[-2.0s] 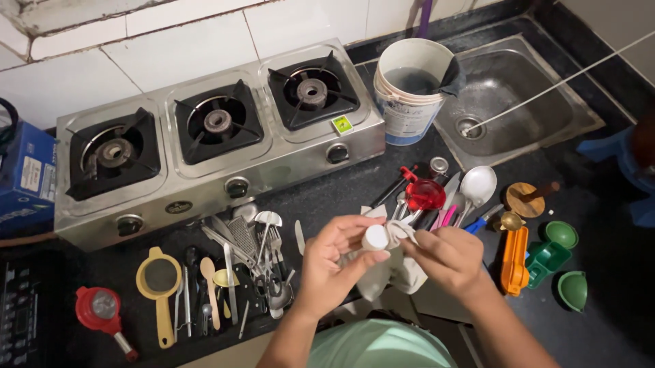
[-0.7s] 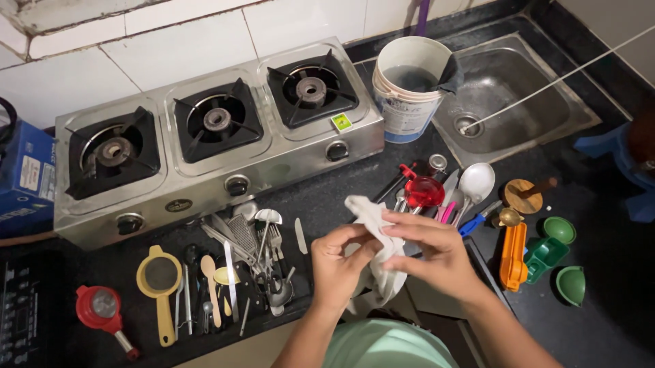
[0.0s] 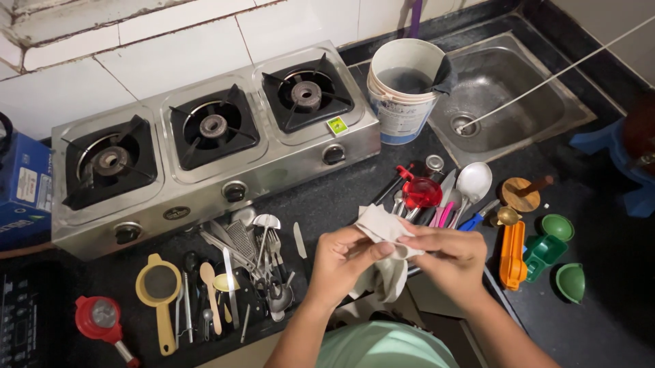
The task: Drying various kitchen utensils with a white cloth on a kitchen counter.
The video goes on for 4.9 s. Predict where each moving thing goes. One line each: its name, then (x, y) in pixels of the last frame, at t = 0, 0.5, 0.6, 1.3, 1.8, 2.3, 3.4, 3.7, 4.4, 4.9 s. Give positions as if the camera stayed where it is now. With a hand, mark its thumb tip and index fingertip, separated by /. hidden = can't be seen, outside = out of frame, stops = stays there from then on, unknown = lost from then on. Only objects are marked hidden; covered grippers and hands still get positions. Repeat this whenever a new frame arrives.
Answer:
white cloth: (387, 250) (407, 247) (428, 244) (414, 251) (422, 252) (429, 252) (356, 250) (386, 240) (404, 240) (401, 244)
small white plastic scoop: hidden hidden (400, 231) (441, 216) (421, 186) stops
black-handled knife: (302, 255) (302, 255) (302, 255) (302, 255) (302, 255) (302, 255) (337, 234) (350, 227) (388, 222) (393, 226)
left hand: (387, 250)/(390, 236) (407, 249)/(399, 218) (401, 244)/(399, 218) (440, 223)/(439, 200) (423, 183)/(415, 175) (430, 190)/(419, 181) (313, 256)/(306, 259) (347, 245)/(352, 244) (373, 239)/(380, 238) (383, 241)/(388, 240)
right hand: (408, 257)/(405, 239) (428, 236)/(435, 224) (449, 220)/(441, 203) (444, 234)/(436, 224) (497, 227)/(486, 220) (482, 217)/(469, 211) (366, 216)/(361, 218) (408, 214)/(398, 207) (442, 208)/(444, 185) (434, 211)/(428, 193)

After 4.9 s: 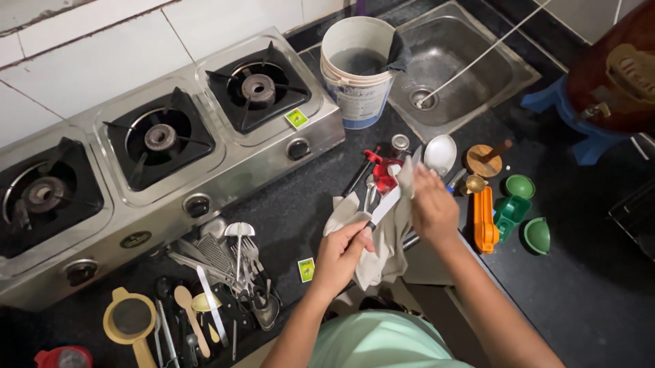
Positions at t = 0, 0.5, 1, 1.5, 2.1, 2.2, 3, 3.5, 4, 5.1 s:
white cloth: (387, 233) (387, 239) (392, 234) (399, 226) (392, 242) (392, 241) (398, 246) (404, 240) (407, 232) (359, 232)
black-handled knife: (377, 216) (381, 216) (384, 212) (387, 203) (408, 191) (408, 189) (381, 178) (393, 163) (404, 161) (426, 174)
green matchbox: (306, 270) (306, 270) (306, 270) (306, 270) (306, 270) (306, 270) (306, 270) (306, 270) (306, 270) (314, 257)
left hand: (368, 232)/(372, 231) (376, 223)/(375, 215) (376, 220)/(378, 214) (373, 218)/(375, 212) (388, 217)/(385, 209) (391, 218)/(387, 210) (377, 175)/(381, 175) (408, 164)/(407, 160) (416, 163)/(412, 168) (324, 266)/(304, 240)
right hand: (415, 195)/(407, 177) (422, 195)/(424, 172) (424, 199)/(415, 175) (431, 187)/(428, 189) (401, 221)/(388, 203) (401, 221)/(391, 207) (414, 211)/(401, 197) (432, 202)/(423, 195) (450, 198)/(455, 190) (331, 217)/(324, 216)

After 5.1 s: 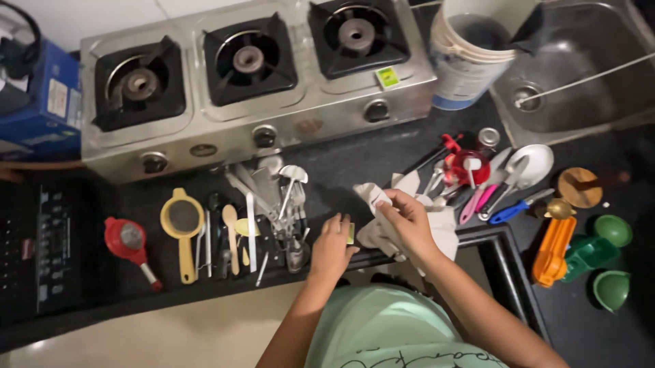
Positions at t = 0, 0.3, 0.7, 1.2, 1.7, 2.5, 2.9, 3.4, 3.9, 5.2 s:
white cloth: (404, 227) (388, 225) (389, 218) (388, 210) (393, 213) (392, 218) (391, 224) (390, 225) (400, 221) (439, 209)
green matchbox: (349, 233) (347, 221) (366, 192) (375, 108) (368, 84) (376, 91) stops
long-handled metal churner whisk: (289, 192) (289, 192) (289, 192) (289, 192) (289, 192) (289, 192) (287, 194) (312, 172) (401, 148) (490, 109)
left hand: (355, 245)/(345, 214) (352, 233)/(344, 213) (356, 194)/(362, 182) (380, 119)/(367, 92) (385, 95)/(374, 73) (307, 214)/(294, 197) (281, 210)/(278, 206) (307, 180)/(304, 181) (389, 162)/(394, 161) (417, 213)/(418, 209)
right hand: (381, 202)/(374, 199) (372, 203)/(369, 195) (386, 195)/(385, 186) (403, 177)/(400, 167) (411, 177)/(409, 168) (343, 194)/(338, 186) (336, 201)/(331, 193) (360, 191)/(357, 185) (424, 162)/(418, 147) (467, 150)/(458, 137)

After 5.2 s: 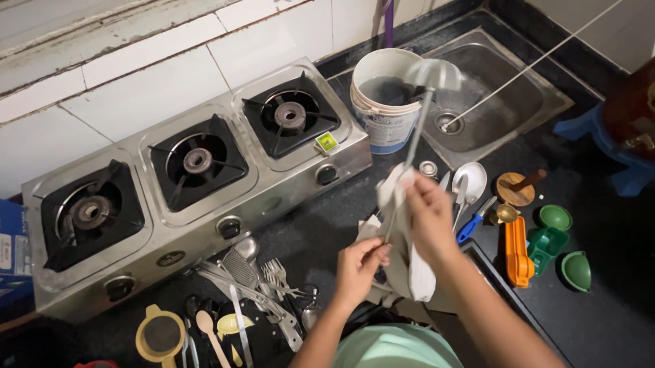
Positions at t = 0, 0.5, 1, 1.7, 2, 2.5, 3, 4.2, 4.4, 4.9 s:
white cloth: (404, 240) (391, 251) (387, 258) (380, 266) (388, 261) (404, 252) (403, 250) (390, 262) stops
long-handled metal churner whisk: (414, 143) (409, 167) (399, 167) (331, 154) (302, 162) (383, 197) (385, 198) (343, 198) (332, 184) (333, 173)
left hand: (388, 248)/(388, 243) (382, 262)/(385, 249) (376, 251)/(380, 240) (337, 158)/(358, 164) (305, 160)/(324, 164) (377, 214)/(387, 224) (373, 220)/(370, 208) (338, 196)/(350, 192) (328, 182)/(341, 178) (335, 185)/(355, 190)
right hand: (408, 182)/(398, 173) (398, 216)/(388, 203) (387, 240)/(380, 228) (385, 233)/(373, 223) (400, 232)/(389, 223) (408, 190)/(399, 179) (405, 190)/(398, 189) (409, 228)/(396, 205) (422, 219)/(410, 205) (424, 235)/(426, 228)

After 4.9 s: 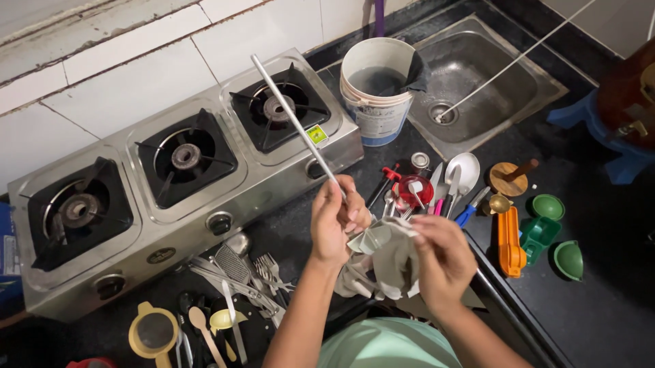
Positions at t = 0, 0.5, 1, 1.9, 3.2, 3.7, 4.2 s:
white cloth: (391, 261) (383, 266) (384, 267) (383, 269) (369, 271) (373, 270) (377, 265)
long-handled metal churner whisk: (327, 172) (328, 172) (322, 184) (316, 184) (309, 182) (317, 185) (320, 195)
left hand: (330, 184)/(350, 189) (332, 192)/(353, 199) (330, 198)/(345, 192) (327, 195)/(339, 196) (317, 192)/(331, 190) (331, 200)/(344, 199) (328, 206)/(342, 206)
right hand: (421, 234)/(422, 227) (389, 242)/(389, 222) (381, 250)/(385, 231) (382, 248)/(386, 234) (369, 244)/(362, 232) (386, 258)/(369, 242) (393, 272)/(381, 253)

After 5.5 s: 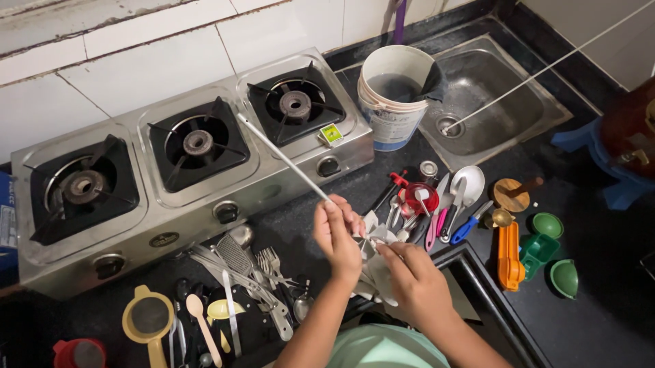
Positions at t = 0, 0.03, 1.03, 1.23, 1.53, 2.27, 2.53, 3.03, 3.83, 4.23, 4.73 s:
long-handled metal churner whisk: (321, 194) (321, 194) (327, 183) (323, 184) (321, 185) (312, 197) (317, 196) (315, 196) (318, 195) (319, 193) (306, 195)
left hand: (329, 204)/(345, 204) (329, 204)/(344, 204) (334, 198)/(348, 195) (328, 197)/(344, 198) (325, 195)/(341, 197) (311, 202)/(327, 199) (319, 203)/(332, 195) (317, 204)/(332, 200) (321, 202)/(330, 203) (323, 201)/(335, 206) (307, 198)/(320, 201)
right hand: (395, 272)/(382, 244) (397, 272)/(384, 244) (394, 257)/(382, 237) (399, 256)/(390, 240) (384, 264)/(373, 239) (397, 274)/(379, 248) (387, 260)/(375, 243) (397, 262)/(385, 244) (392, 255)/(382, 249) (393, 260)/(380, 246) (382, 280)/(372, 253)

